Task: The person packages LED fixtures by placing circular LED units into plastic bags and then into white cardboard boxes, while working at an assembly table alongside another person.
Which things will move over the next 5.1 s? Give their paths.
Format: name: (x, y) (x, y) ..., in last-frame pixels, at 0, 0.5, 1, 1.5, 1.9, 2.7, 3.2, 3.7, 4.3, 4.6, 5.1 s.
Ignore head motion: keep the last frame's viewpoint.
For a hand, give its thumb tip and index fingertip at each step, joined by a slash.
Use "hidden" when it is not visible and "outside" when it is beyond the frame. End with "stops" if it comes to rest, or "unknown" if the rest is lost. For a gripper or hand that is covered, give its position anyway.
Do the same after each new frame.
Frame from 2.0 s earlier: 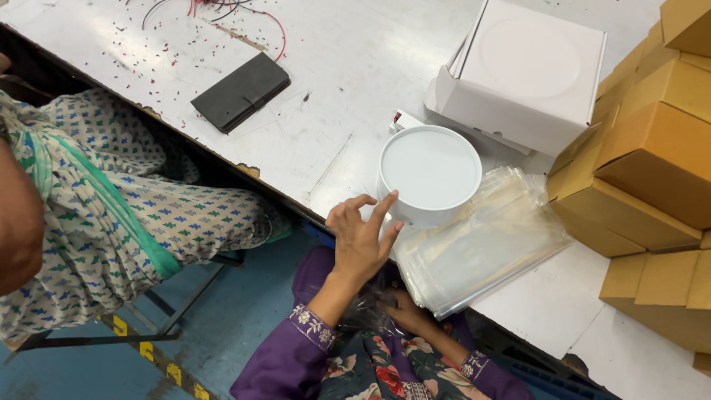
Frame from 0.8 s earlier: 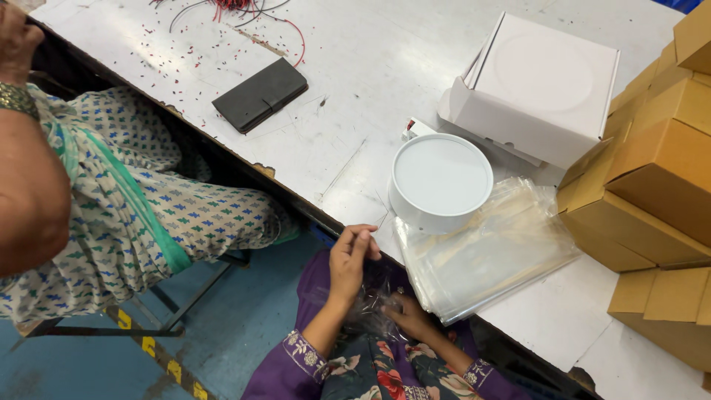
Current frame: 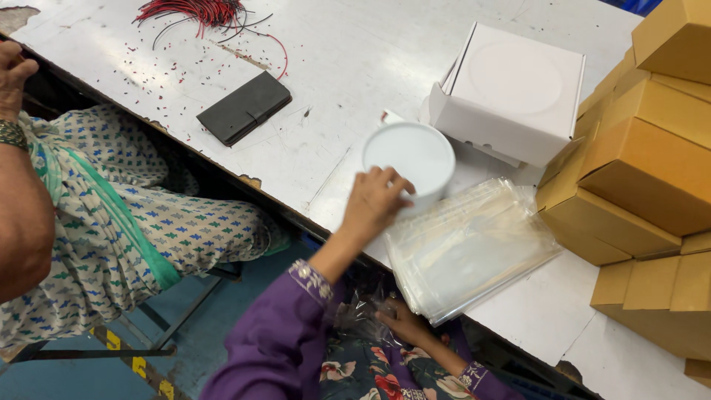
round white LED fixture: (408, 164) (361, 113) (377, 135) outside outside outside hidden hidden hidden hidden hidden
clear plastic bag: (362, 312) (361, 312) (359, 308) (366, 297) (358, 310) (368, 320) (372, 311) stops
left hand: (409, 203)/(409, 192) (378, 169)/(383, 141) (388, 186)/(403, 172) (368, 87)/(375, 64) (349, 150)/(348, 126) (339, 290)/(345, 286) (365, 288)/(369, 283) stops
right hand: (377, 315)/(383, 308) (377, 316)/(385, 307) (370, 309)/(379, 294) (372, 301)/(376, 292) (372, 310)/(378, 298) (373, 321)/(379, 313) stops

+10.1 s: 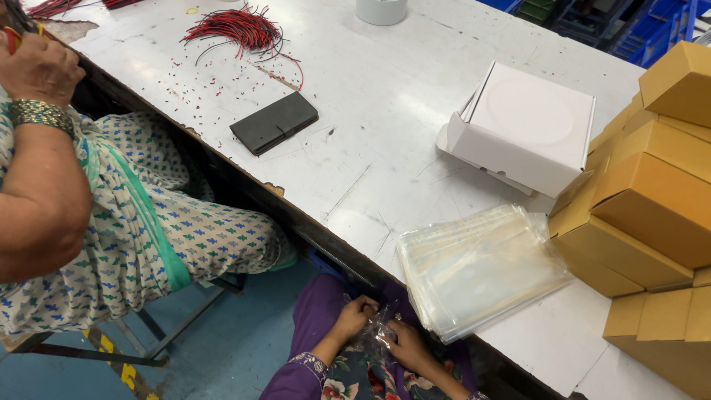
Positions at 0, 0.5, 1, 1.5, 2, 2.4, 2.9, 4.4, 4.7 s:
left hand: (375, 307)/(376, 304) (374, 307)/(375, 304) (375, 307)/(376, 302) (379, 306)/(379, 303) (378, 306)/(380, 301) (381, 304)/(382, 300) (387, 299)/(388, 294) (377, 308)/(377, 304) (377, 308)/(377, 304)

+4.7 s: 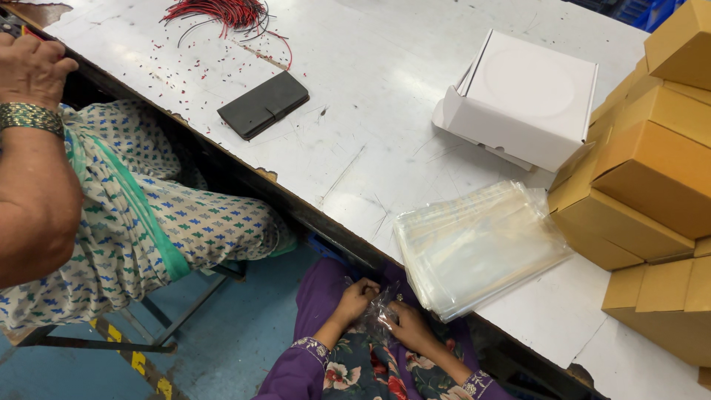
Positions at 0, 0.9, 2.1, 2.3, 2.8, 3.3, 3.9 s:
clear plastic bag: (380, 309) (379, 310) (377, 313) (376, 314) (358, 314) (355, 312) (361, 317)
left hand: (376, 290)/(376, 286) (380, 287)/(381, 282) (375, 290)/(376, 285) (375, 289)/(377, 286) (420, 266)/(422, 236) (409, 134)/(365, 54) (405, 210)/(392, 176)
right hand: (382, 317)/(386, 313) (381, 320)/(385, 314) (379, 318)/(382, 307) (375, 318)/(376, 305) (372, 319)/(371, 302) (373, 320)/(375, 307) (375, 322)/(379, 312)

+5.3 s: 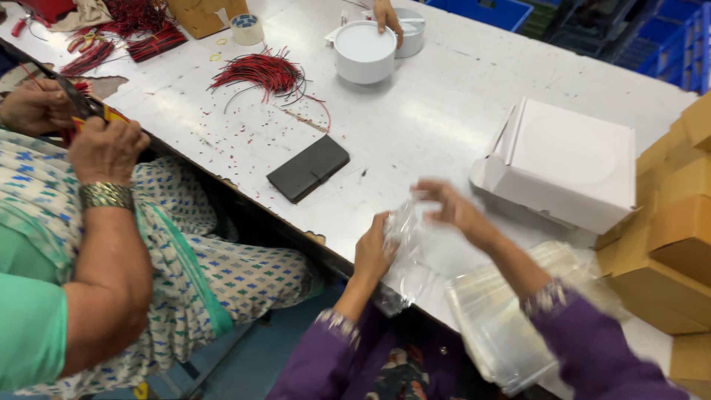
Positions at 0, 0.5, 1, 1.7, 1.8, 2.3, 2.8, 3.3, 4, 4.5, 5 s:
round white LED fixture: (364, 52) (364, 52) (364, 52) (369, 59) (369, 59) outside (568, 65) (557, 213) (603, 232) (592, 248) (557, 254)
clear plastic bag: (404, 253) (407, 248) (411, 234) (408, 231) (409, 228) (407, 251) (402, 248) (403, 247) (399, 242) (492, 317) (499, 317)
left hand: (400, 237)/(392, 213) (400, 223)/(393, 203) (396, 229)/(393, 205) (396, 233)/(390, 208) (399, 227)/(392, 206) (406, 223)/(394, 203) (401, 222)/(387, 206) (405, 222)/(390, 206) (390, 212)/(379, 191) (501, 310)/(505, 236) (516, 304)/(504, 241)
right hand: (433, 208)/(420, 184) (426, 99)/(423, 115) (405, 66)/(409, 82) (384, 73)/(394, 85) (383, 74)/(394, 85) (452, 41)/(440, 46) (550, 137)/(514, 119) (570, 241)/(535, 222) (564, 245)/(550, 224) (533, 257)/(553, 248) (530, 265)/(545, 249)

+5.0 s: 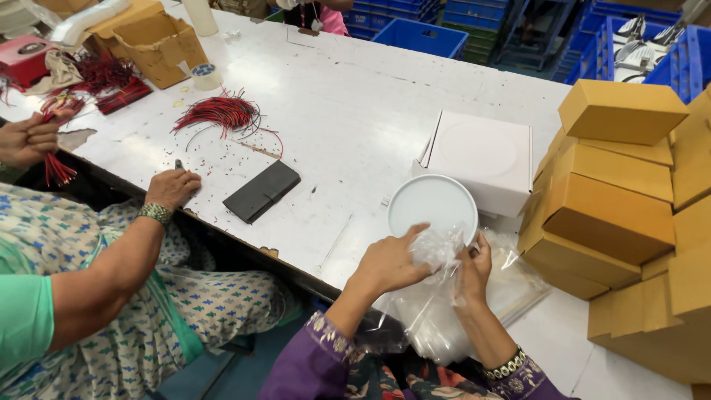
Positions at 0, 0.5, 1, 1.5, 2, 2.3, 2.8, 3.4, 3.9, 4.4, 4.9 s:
round white LED fixture: (432, 216) (432, 223) (436, 225) (430, 236) (398, 273) (410, 261) (419, 238) (412, 258) (403, 259) (412, 253) (421, 252)
clear plastic bag: (422, 283) (415, 284) (304, 312) (341, 304) (388, 194) (357, 215) (391, 355) (382, 345) (355, 344) (393, 374) (352, 354)
left hand: (432, 269)/(423, 221) (428, 275)/(421, 236) (308, 281)/(299, 263) (323, 274)/(325, 260) (415, 242)/(396, 193) (375, 233)/(355, 208) (403, 344)/(387, 321) (392, 305)/(372, 261) (342, 243)/(384, 236) (432, 302)/(449, 283) (374, 300)/(360, 264)
right hand: (459, 242)/(474, 229) (463, 243)/(463, 235) (479, 235)/(463, 232) (472, 244)/(456, 241) (430, 272)/(437, 251) (441, 270)/(453, 250) (458, 248)/(448, 241) (439, 268)/(455, 242) (412, 293)/(447, 250) (450, 278)/(456, 240) (450, 268)/(463, 237)

